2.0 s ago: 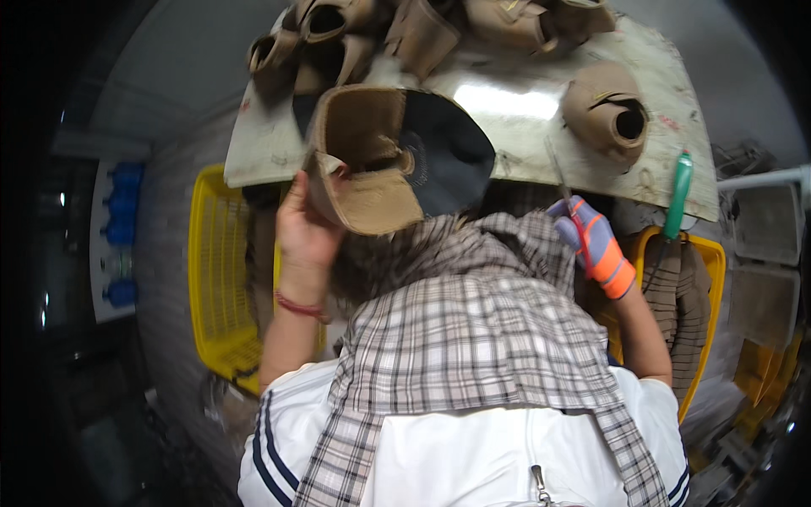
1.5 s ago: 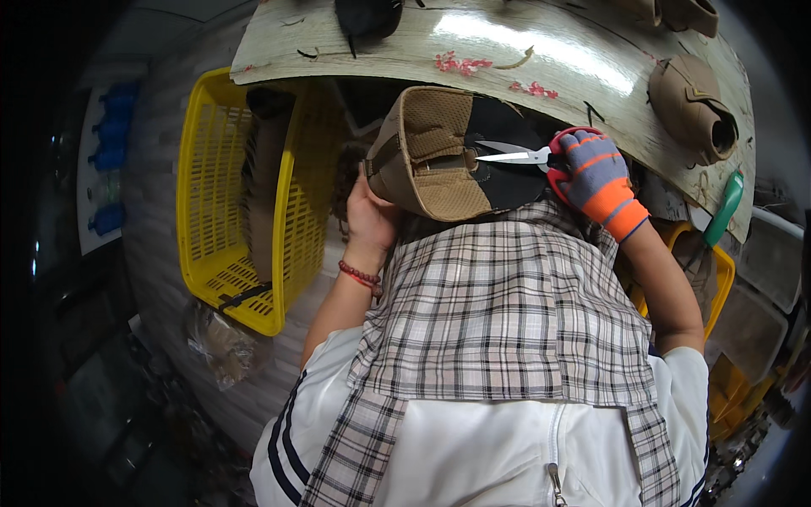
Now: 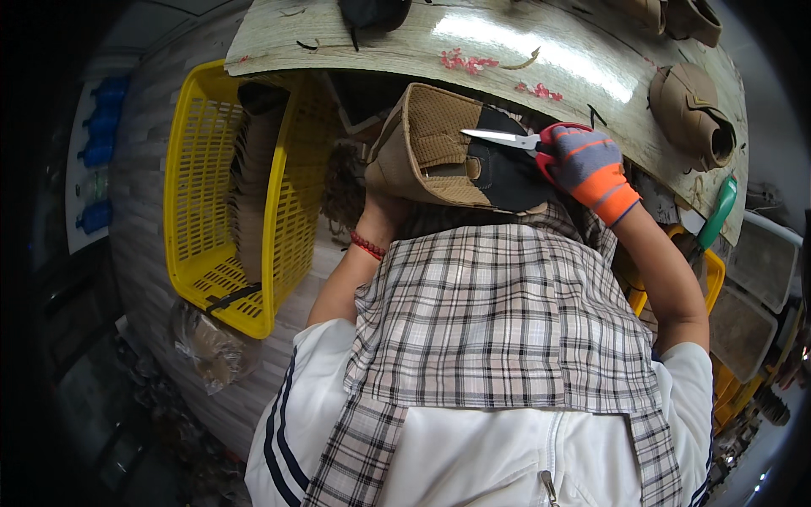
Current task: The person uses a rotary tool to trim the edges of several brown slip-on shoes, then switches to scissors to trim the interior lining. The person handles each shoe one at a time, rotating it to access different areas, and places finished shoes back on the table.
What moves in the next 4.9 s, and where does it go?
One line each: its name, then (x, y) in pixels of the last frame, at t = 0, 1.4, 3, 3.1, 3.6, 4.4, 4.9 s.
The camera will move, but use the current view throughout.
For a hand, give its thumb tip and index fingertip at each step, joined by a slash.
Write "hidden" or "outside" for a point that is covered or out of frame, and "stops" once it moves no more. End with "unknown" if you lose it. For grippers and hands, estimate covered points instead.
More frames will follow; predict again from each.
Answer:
red-handled scissors: (532, 143) (485, 141) (524, 187) (527, 185) (526, 179) (496, 169) (492, 172)
brown shoe upper: (456, 150) (453, 157) (455, 161) (455, 160) (454, 165) (443, 163) (441, 164)
left hand: (410, 153)/(408, 134) (412, 149)/(420, 139) (401, 145)/(420, 128) (399, 144)/(420, 128) (416, 158)/(420, 135) (393, 134)/(407, 121) (395, 132)/(409, 122)
right hand: (540, 155)/(548, 135) (502, 146)/(508, 124) (550, 173)/(534, 220) (552, 164)/(534, 223) (524, 185)/(545, 215) (499, 152)/(524, 207) (492, 175)/(527, 212)

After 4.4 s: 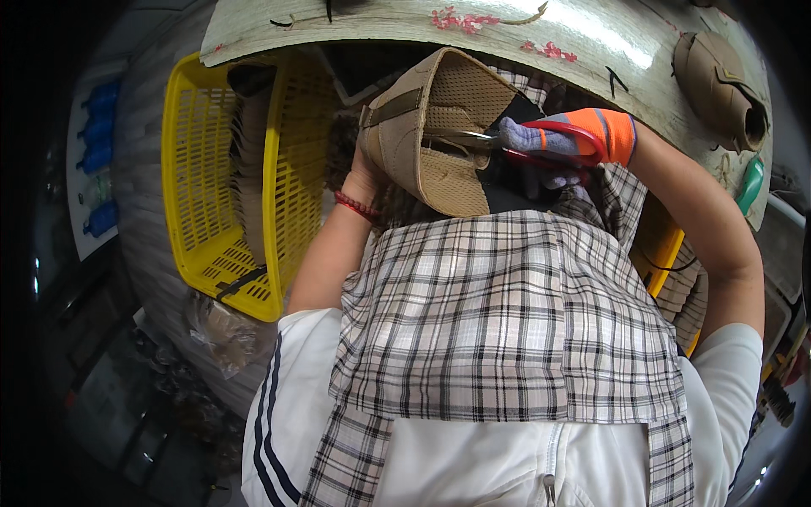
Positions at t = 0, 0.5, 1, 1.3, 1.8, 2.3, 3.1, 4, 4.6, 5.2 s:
red-handled scissors: (504, 141) (500, 145) (490, 141) (524, 155) (522, 186) (534, 183) (544, 167) (490, 163) (511, 169) (502, 173)
brown shoe upper: (446, 134) (444, 135) (440, 132) (442, 127) (457, 150) (454, 149) (459, 153) (452, 157) stops
left hand: (389, 107)/(404, 91) (390, 104)/(407, 92) (390, 105)/(404, 91) (368, 135)/(386, 135) (401, 171)/(408, 164) (393, 176)/(406, 167) (395, 176)/(407, 165) (395, 174)/(409, 168) (402, 184)/(412, 163) (397, 180)/(411, 167)
right hand: (507, 123)/(538, 183) (500, 149)/(541, 188) (480, 150)/(527, 179) (517, 185)/(551, 175) (549, 205)/(556, 179) (554, 196)/(563, 171) (568, 189)/(572, 168) (516, 174)/(519, 149) (523, 202)/(538, 157) (528, 193)/(540, 166)

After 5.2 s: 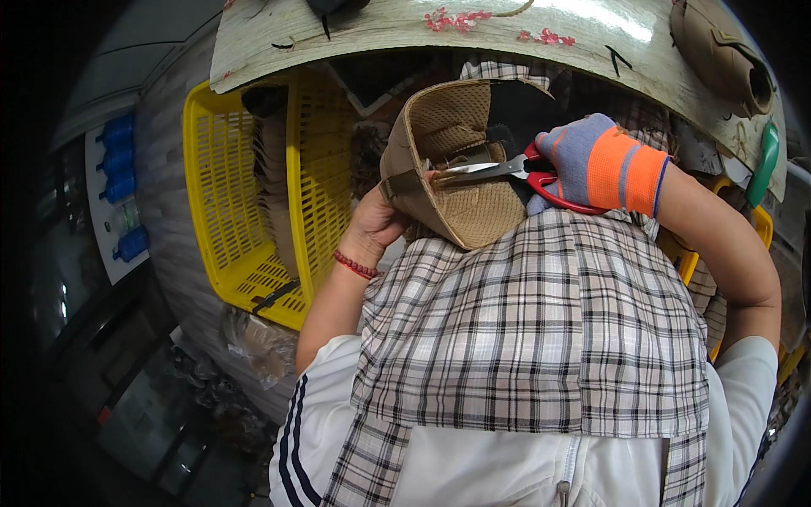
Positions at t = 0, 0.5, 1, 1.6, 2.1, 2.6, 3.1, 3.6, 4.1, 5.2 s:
red-handled scissors: (517, 167) (509, 168) (506, 171) (576, 170) (564, 149) (558, 159) (592, 154) (592, 147) (600, 141) (561, 112)
brown shoe upper: (464, 160) (467, 163) (465, 160) (420, 157) hidden (743, 59) (735, 46) hidden hidden hidden
left hand: (415, 185)/(428, 171) (415, 186)/(428, 171) (414, 186)/(426, 170) (369, 136)/(381, 92) unknown
right hand: (545, 185)/(554, 157) (532, 189)/(551, 165) (518, 192)/(548, 172) (569, 184)/(573, 182) (565, 168)/(563, 172) (554, 176)/(550, 179) (592, 178)/(563, 156) (590, 166)/(569, 173) (597, 152)/(590, 178) (580, 128)/(580, 88)

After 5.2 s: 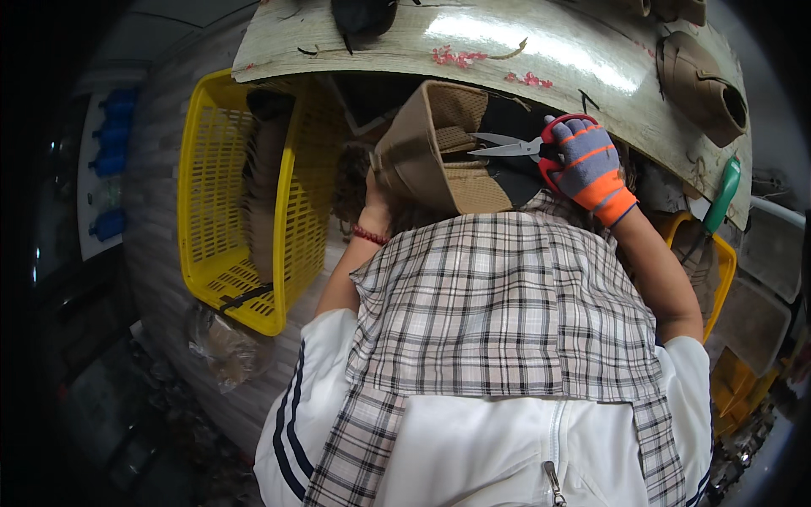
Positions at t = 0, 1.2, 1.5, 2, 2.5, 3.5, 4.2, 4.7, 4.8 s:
red-handled scissors: (532, 148) (528, 133) (517, 131) (484, 124) (487, 124) (386, 97) (456, 152) (492, 158) (481, 165)
brown shoe upper: (454, 150) (444, 134) (447, 134) (445, 138) (444, 139) (403, 149) (429, 160) stops
left hand: (380, 153)/(397, 144) (393, 131)/(405, 118) (393, 129)/(409, 118) (396, 127)/(411, 116) (395, 127)/(410, 120) (418, 144)/(414, 127) (391, 182)/(410, 170) (386, 199)/(387, 175) (386, 198)/(390, 174)
right hand: (547, 163)/(550, 130) (547, 145)/(551, 128) (533, 142)/(537, 124) (504, 135)/(507, 112) (505, 136)/(514, 115) (411, 117)/(421, 91) (469, 175)/(470, 152) (511, 174)/(511, 147) (504, 177)/(506, 152)

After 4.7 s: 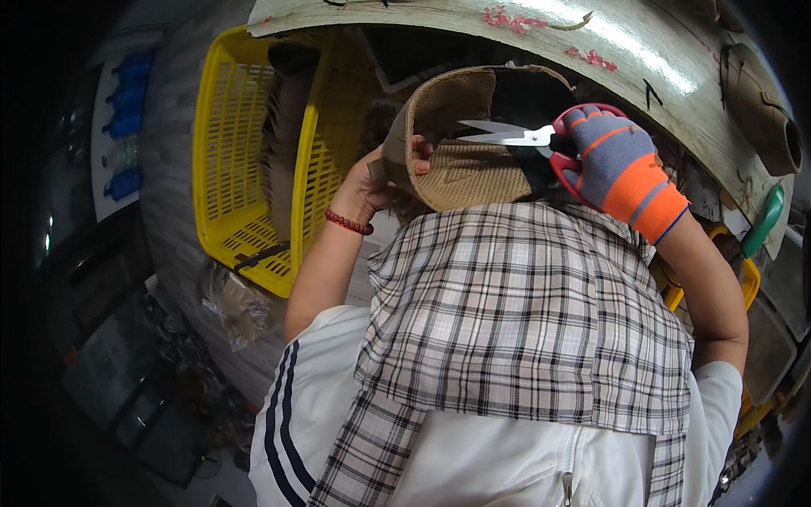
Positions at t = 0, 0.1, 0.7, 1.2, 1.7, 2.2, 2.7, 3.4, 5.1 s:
red-handled scissors: (542, 138) (529, 144) (506, 142) (560, 171) (567, 175) (572, 161) (568, 159) (549, 161) (587, 166)
brown shoe upper: (471, 137) (469, 136) (469, 136) (483, 142) (489, 143) (489, 148) (489, 148) (491, 147) (489, 137)
left hand: (419, 169)/(421, 142) (418, 167)/(424, 140) (424, 163)/(436, 147) (434, 165)/(447, 149) (440, 170)/(446, 151) (439, 174)/(449, 154) (447, 182)/(458, 159) (446, 179)/(460, 157) (432, 155)/(449, 145)
right hand: (561, 159)/(564, 129) (553, 161)/(558, 134) (524, 156)/(532, 128) (577, 187)/(584, 162) (583, 190)/(588, 168) (586, 184)/(593, 152) (592, 175)/(599, 156) (569, 189)/(584, 161) (591, 192)/(608, 164)

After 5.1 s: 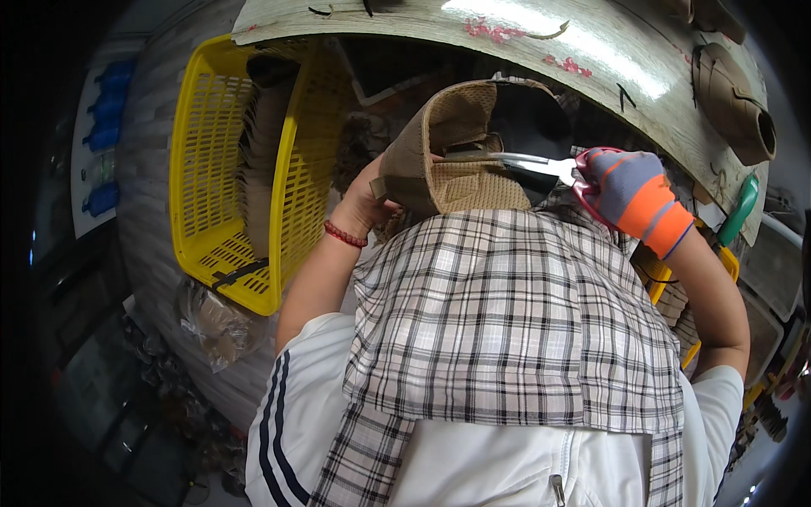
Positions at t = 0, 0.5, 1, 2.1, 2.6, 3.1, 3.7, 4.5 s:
red-handled scissors: (564, 170) (513, 154) (502, 147) (590, 183) (615, 178) (647, 194) (636, 173) (615, 136)
brown shoe upper: (466, 147) (459, 142) (458, 143) (444, 86) hidden (766, 97) stops
left hand: (411, 165)/(428, 155) (395, 125)/(408, 123) (397, 119)/(410, 117) (480, 29)/outside unknown
right hand: (568, 194)/(584, 166) (548, 181)/(560, 191) (526, 171)/(541, 189) (608, 182)/(582, 222) (635, 174)/(591, 221) (675, 197)/(624, 243) (665, 178)/(606, 229) (631, 158)/(640, 131)

